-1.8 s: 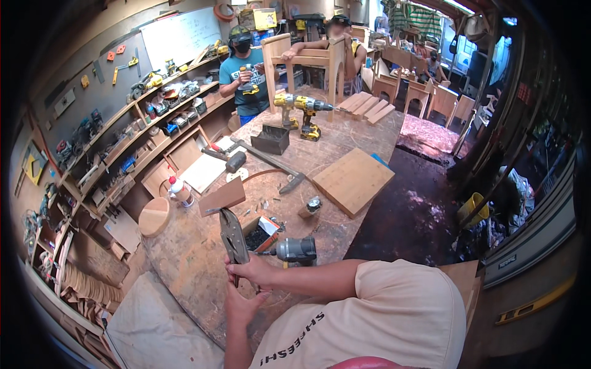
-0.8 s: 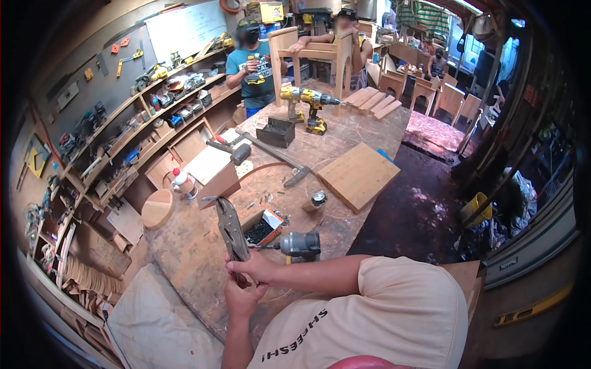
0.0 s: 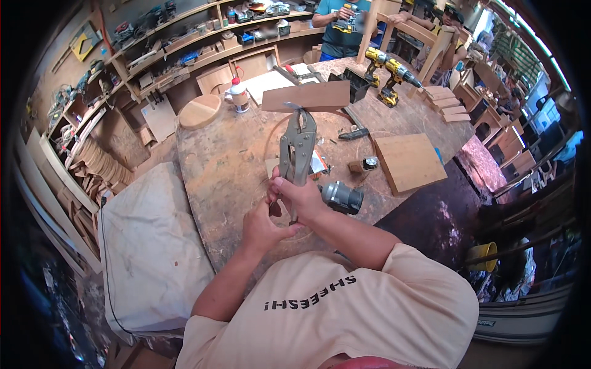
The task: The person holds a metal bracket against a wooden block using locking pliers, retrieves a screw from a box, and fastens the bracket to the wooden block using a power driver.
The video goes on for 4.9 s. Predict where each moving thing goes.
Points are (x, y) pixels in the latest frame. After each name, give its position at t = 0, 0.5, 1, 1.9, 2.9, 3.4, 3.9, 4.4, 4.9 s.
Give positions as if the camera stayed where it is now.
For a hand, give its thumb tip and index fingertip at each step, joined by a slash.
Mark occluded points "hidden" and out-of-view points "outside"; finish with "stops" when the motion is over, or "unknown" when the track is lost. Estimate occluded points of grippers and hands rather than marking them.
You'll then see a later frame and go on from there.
metal locking pliers: (297, 155) (290, 157) (279, 202) (283, 206) (266, 215) (264, 221) (268, 224) (276, 219) (268, 212)
wooden block with small metal bracket: (307, 96) (294, 102) (255, 151) (249, 169) (230, 192) (233, 201) (231, 185) (238, 188) (253, 185)
left hand: (300, 224)/(277, 202) (294, 226)/(278, 212) (244, 165)/(244, 144) (253, 150)/(252, 163) (233, 172)/(233, 189) (237, 182)/(237, 201) (228, 177)/(236, 179) (240, 168)/(246, 184) (271, 235)/(279, 242)
right hand: (278, 176)/(274, 175) (271, 178)/(276, 187) (282, 223)/(295, 232) (283, 231)/(290, 235) (272, 236)/(284, 238) (274, 239)/(283, 240) (280, 255)/(282, 250) (288, 240)/(288, 239) (270, 224)/(275, 231)

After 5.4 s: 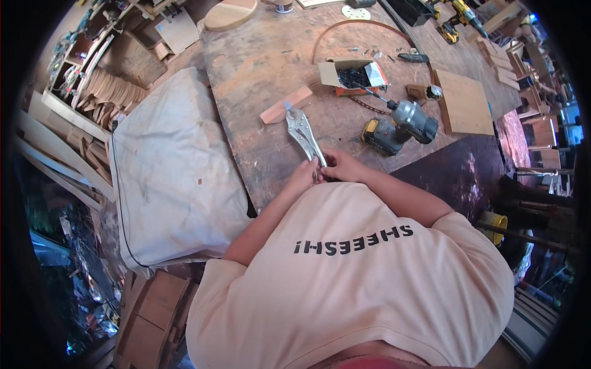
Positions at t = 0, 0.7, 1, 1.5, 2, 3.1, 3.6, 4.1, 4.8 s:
metal locking pliers: (304, 136) (307, 133) (304, 134) (302, 134) (296, 134) (292, 182) (343, 140) (365, 195) (370, 206)
wooden block with small metal bracket: (286, 104) (291, 100) (288, 102) (287, 101) (278, 106) (340, 134) (371, 204) (381, 237) (386, 258)
left hand: (316, 157)/(320, 164) (325, 156)/(325, 157) (325, 158)/(325, 158) (322, 161)/(321, 161) (312, 149)/(314, 153) (294, 174)/(307, 176) (323, 169)/(332, 169) (368, 228)/(373, 225) (379, 238)/(389, 227)
right hand: (320, 167)/(316, 160) (321, 168)/(319, 157) (319, 170)/(319, 160) (316, 171)/(314, 162) (316, 166)/(312, 157) (321, 164)/(305, 145) (343, 165)/(345, 169) (364, 210)/(359, 210) (371, 226)/(370, 225)

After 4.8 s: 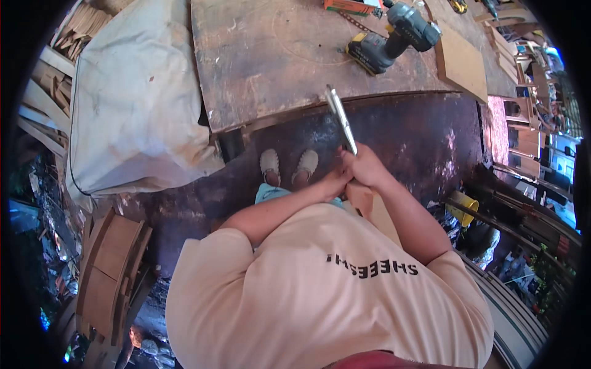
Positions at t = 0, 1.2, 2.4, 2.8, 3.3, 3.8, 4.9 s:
metal locking pliers: (344, 127) (350, 134) (335, 18) (321, 24) (310, 25) (313, 20) (305, 21)
wooden block with small metal bracket: (358, 196) (355, 196) (309, 92) (285, 66) (283, 76) (283, 58) (283, 58)
left hand: (352, 168)/(363, 162) (362, 169)/(364, 167) (306, 75)/(299, 59) (277, 57)/(274, 43) (285, 73)/(290, 63) (281, 48)/(268, 8) (293, 10)/(321, 18)
right hand: (343, 150)/(342, 152) (349, 151)/(348, 154) (326, 34)/(316, 31) (315, 44)/(308, 35) (308, 44)/(301, 34) (314, 31)/(303, 23) (312, 48)/(315, 51)

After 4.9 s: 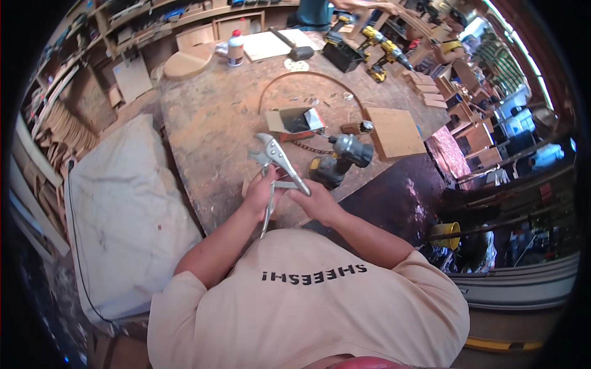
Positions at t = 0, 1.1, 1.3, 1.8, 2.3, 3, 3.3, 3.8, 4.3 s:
metal locking pliers: (278, 169) (279, 183) (293, 174) (299, 208) (291, 208) (292, 204) (292, 203) (293, 204) (297, 201)
wooden block with small metal bracket: (254, 187) (254, 187) (254, 187) (258, 204) (252, 188) (256, 187) (258, 188) (258, 187) (260, 177)
left hand: (268, 162)/(288, 161) (271, 170)/(279, 179) (261, 177)/(256, 166) (248, 206)/(252, 178) (244, 195)/(247, 176) (249, 193)/(256, 176) (251, 194)/(259, 176) (249, 190)/(259, 175) (267, 190)/(263, 162)
right hand: (290, 192)/(291, 191) (289, 218)/(272, 215) (304, 211)/(284, 192) (318, 231)/(305, 221) (315, 226)/(296, 216) (315, 223)/(296, 209) (316, 223)/(298, 211) (319, 222)/(299, 212) (321, 223)/(302, 210)

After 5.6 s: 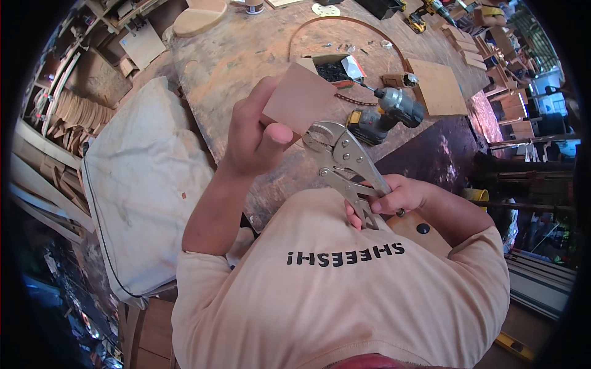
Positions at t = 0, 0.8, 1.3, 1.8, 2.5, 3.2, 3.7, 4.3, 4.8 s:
metal locking pliers: (349, 167) (331, 125) (309, 113) (311, 114) (312, 106) (312, 117) (304, 136) (306, 124) (311, 131)
wooden block with small metal bracket: (299, 100) (301, 31) (270, 25) (279, 31) (280, 29) (257, 90) (253, 78) (259, 96) (253, 79)
left hand: (285, 138)/(298, 85) (290, 35)/(298, 32) (247, 37)/(280, 32) (267, 39)/(273, 35) (285, 29)/(264, 39) (249, 54)/(253, 45) (243, 100)/(273, 71) (263, 65)/(265, 98) (243, 96)/(265, 73)
right hand: (376, 212)/(349, 209) (335, 177)/(318, 177) (319, 158)/(314, 165) (315, 152)/(316, 165) (313, 143)/(320, 155) (322, 149)/(329, 153) (326, 170)/(330, 182) (328, 146)/(334, 143) (327, 162)/(331, 172)

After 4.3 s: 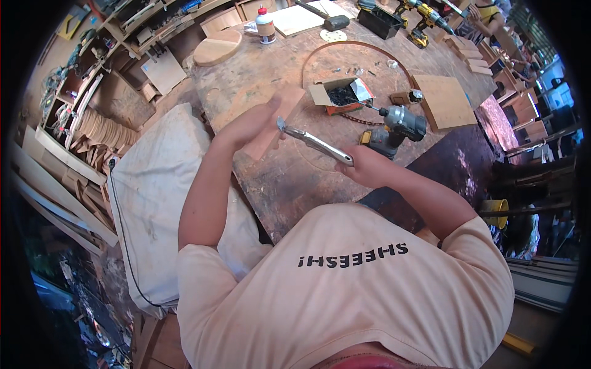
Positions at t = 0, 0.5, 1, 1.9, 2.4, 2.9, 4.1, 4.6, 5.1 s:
metal locking pliers: (319, 145) (321, 150) (322, 146) (323, 150) (327, 152) (330, 159) (315, 156) (328, 158) (329, 163)
wooden block with small metal bracket: (275, 122) (268, 107) (278, 126) (279, 126) (280, 108) (282, 132) (269, 132) (280, 119) (280, 140)
left hand: (277, 94)/(280, 123) (260, 121)/(278, 101) (278, 100)/(280, 109) (282, 106)/(281, 130) (269, 111)/(284, 100) (264, 104)/(270, 106) (269, 115)/(269, 113) (258, 139)/(278, 107) (283, 122)/(285, 134)
right hand: (339, 165)/(345, 162) (336, 176)/(341, 186) (342, 165)/(347, 163) (344, 166)/(352, 163) (340, 177)/(345, 183) (348, 182)/(354, 183) (337, 177)/(343, 173) (345, 182)/(351, 191) (350, 180)/(352, 170)

